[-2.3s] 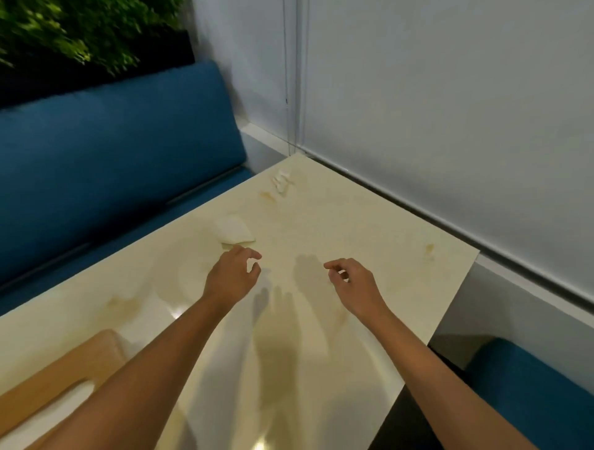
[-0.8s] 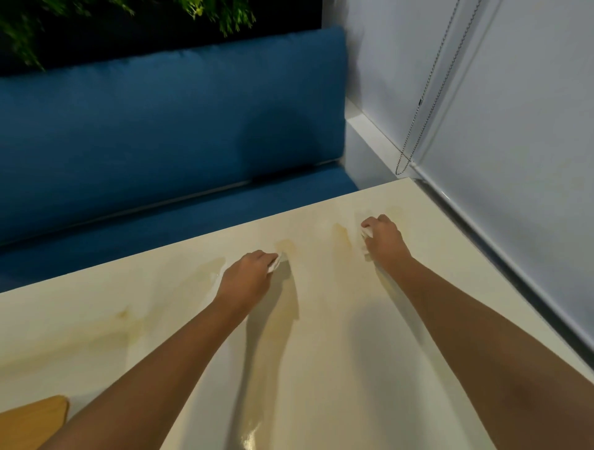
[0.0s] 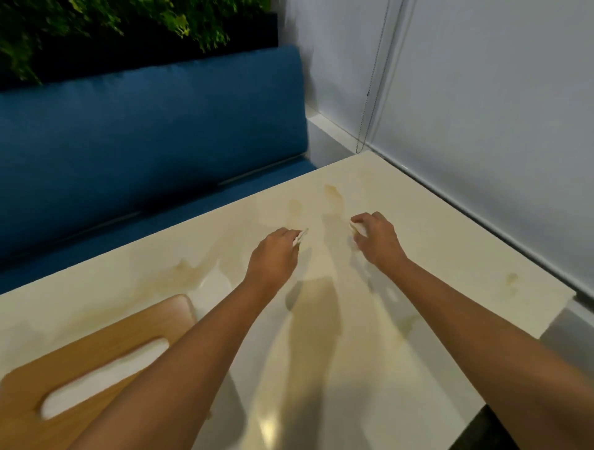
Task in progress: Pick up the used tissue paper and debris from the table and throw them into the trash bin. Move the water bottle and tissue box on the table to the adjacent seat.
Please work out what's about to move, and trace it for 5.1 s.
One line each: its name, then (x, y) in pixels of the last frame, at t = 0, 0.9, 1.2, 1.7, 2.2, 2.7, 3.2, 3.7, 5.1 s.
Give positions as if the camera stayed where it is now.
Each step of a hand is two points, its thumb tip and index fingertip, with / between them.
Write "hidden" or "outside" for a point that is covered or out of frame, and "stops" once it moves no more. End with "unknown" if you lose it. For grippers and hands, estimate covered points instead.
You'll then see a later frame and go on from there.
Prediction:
folded white tissue: (300, 238) outside outside hidden hidden hidden hidden hidden hidden
crumpled white tissue: (356, 229) outside hidden hidden hidden hidden hidden hidden hidden
water bottle with pink label: hidden hidden hidden hidden hidden hidden (81, 386) (81, 386) (75, 409)
left hand: (293, 238)/(299, 228) outside outside unknown
right hand: (357, 233)/(354, 220) outside outside unknown

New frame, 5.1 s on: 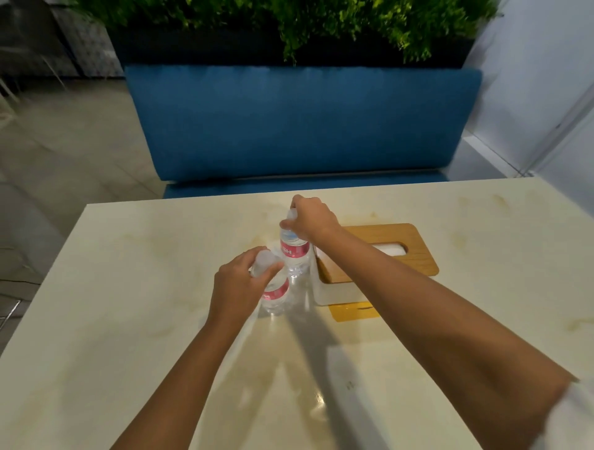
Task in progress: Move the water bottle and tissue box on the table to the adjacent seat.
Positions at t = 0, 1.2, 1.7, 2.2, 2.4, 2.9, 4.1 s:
water bottle with pink label: (273, 284) (505, 265) outside outside outside outside outside
water bottle with pink label: (295, 246) outside outside outside outside outside outside
left hand: (278, 260)/(267, 248) outside outside outside outside outside outside
right hand: (281, 218)/(292, 206) outside outside outside outside outside outside

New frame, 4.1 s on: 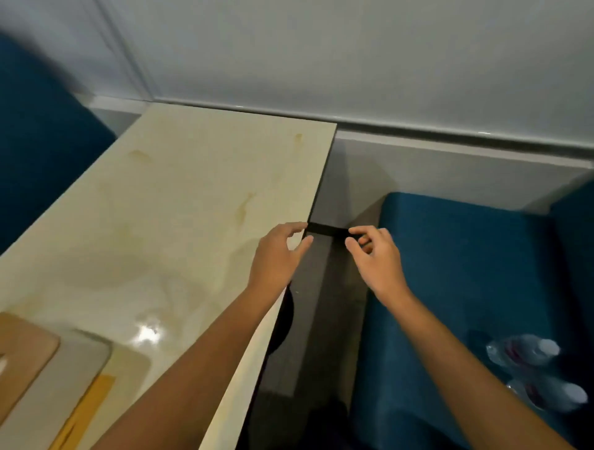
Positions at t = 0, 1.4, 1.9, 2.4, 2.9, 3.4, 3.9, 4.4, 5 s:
tissue box with wooden lid: (32, 380) (24, 400) (69, 333) (297, 222) (436, 245) (455, 267) (451, 275) (464, 278) (464, 278)
left hand: (310, 235)/(306, 222) outside outside (245, 213)/(221, 203) (413, 222)/(394, 205) (434, 253)/(416, 241) (431, 263)/(410, 246) (397, 241)/(373, 227) (205, 245)/(193, 229)
right hand: (347, 236)/(346, 230) outside/(28, 336) (56, 294)/(89, 282) (337, 193)/(355, 192) (483, 236)/(493, 248) (491, 262)/(503, 270) (485, 275)/(500, 280) (436, 239)/(449, 237) (236, 236)/(241, 228)

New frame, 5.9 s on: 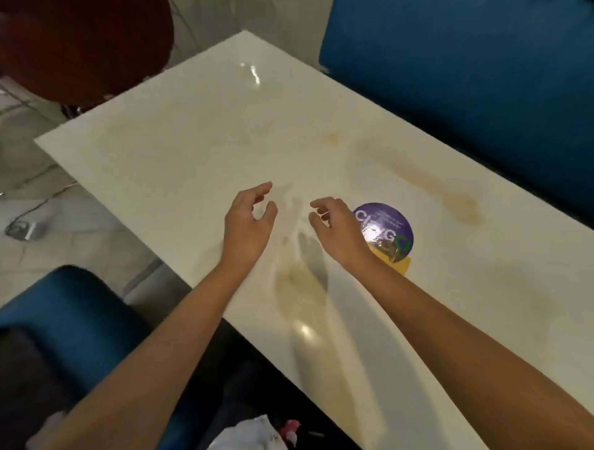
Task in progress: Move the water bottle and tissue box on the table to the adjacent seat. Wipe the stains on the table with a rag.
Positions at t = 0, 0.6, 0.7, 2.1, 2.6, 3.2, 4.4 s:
gray rag: hidden outside outside (64, 373) (158, 307) (537, 305) outside
left hand: (271, 203)/(270, 182) (65, 360)/(53, 345) (52, 388)/(42, 374) (74, 373)/(75, 377) (150, 291)/(147, 304) (484, 281)/(488, 287) outside
right hand: (311, 213)/(309, 204) (107, 320)/(104, 310) (93, 346)/(92, 336) (97, 332)/(103, 330) (211, 250)/(206, 250) (506, 262)/(487, 268) outside

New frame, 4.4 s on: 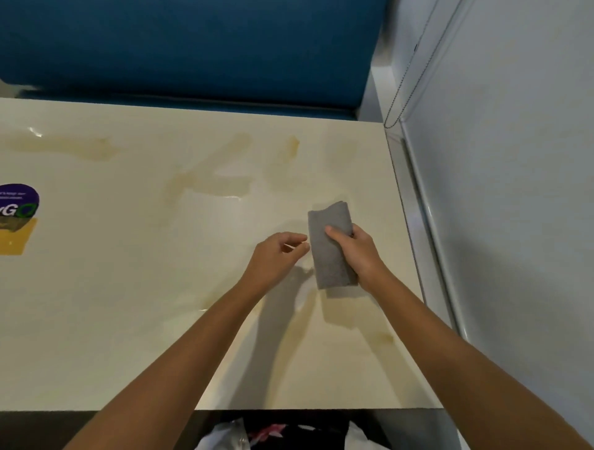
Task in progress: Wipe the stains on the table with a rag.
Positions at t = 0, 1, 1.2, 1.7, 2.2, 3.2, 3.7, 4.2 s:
gray rag: (332, 245) (370, 300) (360, 332) (371, 336) (352, 331) (356, 276) (356, 254) (361, 218)
left hand: (307, 242)/(307, 237) (307, 299)/(280, 243) (308, 300)/(281, 243) (305, 297)/(280, 242) (308, 300)/(280, 243) (304, 290)/(279, 244) (286, 230)/(268, 208) (287, 230)/(269, 210)
right hand: (326, 225)/(329, 225) (372, 310)/(377, 290) (364, 344)/(367, 316) (375, 347)/(377, 321) (355, 347)/(358, 318) (360, 288)/(366, 270) (358, 264)/(364, 256) (361, 227)/(373, 217)

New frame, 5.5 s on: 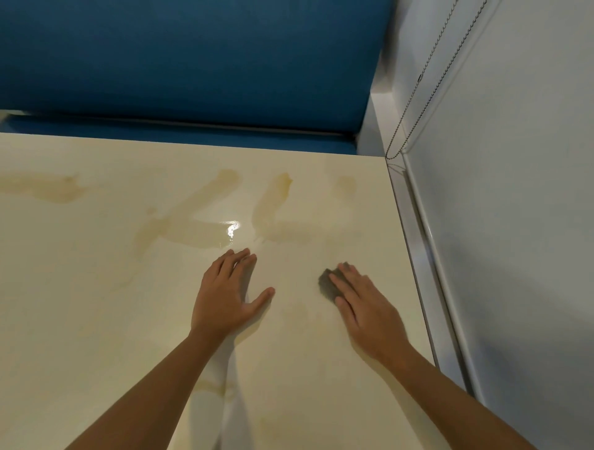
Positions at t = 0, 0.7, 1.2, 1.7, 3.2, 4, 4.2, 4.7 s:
gray rag: (329, 283) (337, 264) (326, 242) (368, 210) (322, 222) (343, 198) (359, 178) (351, 189)
left hand: (270, 287)/(253, 259) (271, 287)/(254, 258) (271, 288)/(253, 260) (254, 261)/(238, 239) (255, 259)/(240, 240) (255, 258)/(240, 240) (256, 257)/(240, 240) (248, 247)/(234, 230)
right hand: (339, 296)/(332, 274) (344, 276)/(338, 253) (332, 254)/(333, 235) (369, 218)/(377, 203) (329, 229)/(324, 210) (349, 204)/(345, 186) (362, 185)/(368, 171) (356, 195)/(356, 178)

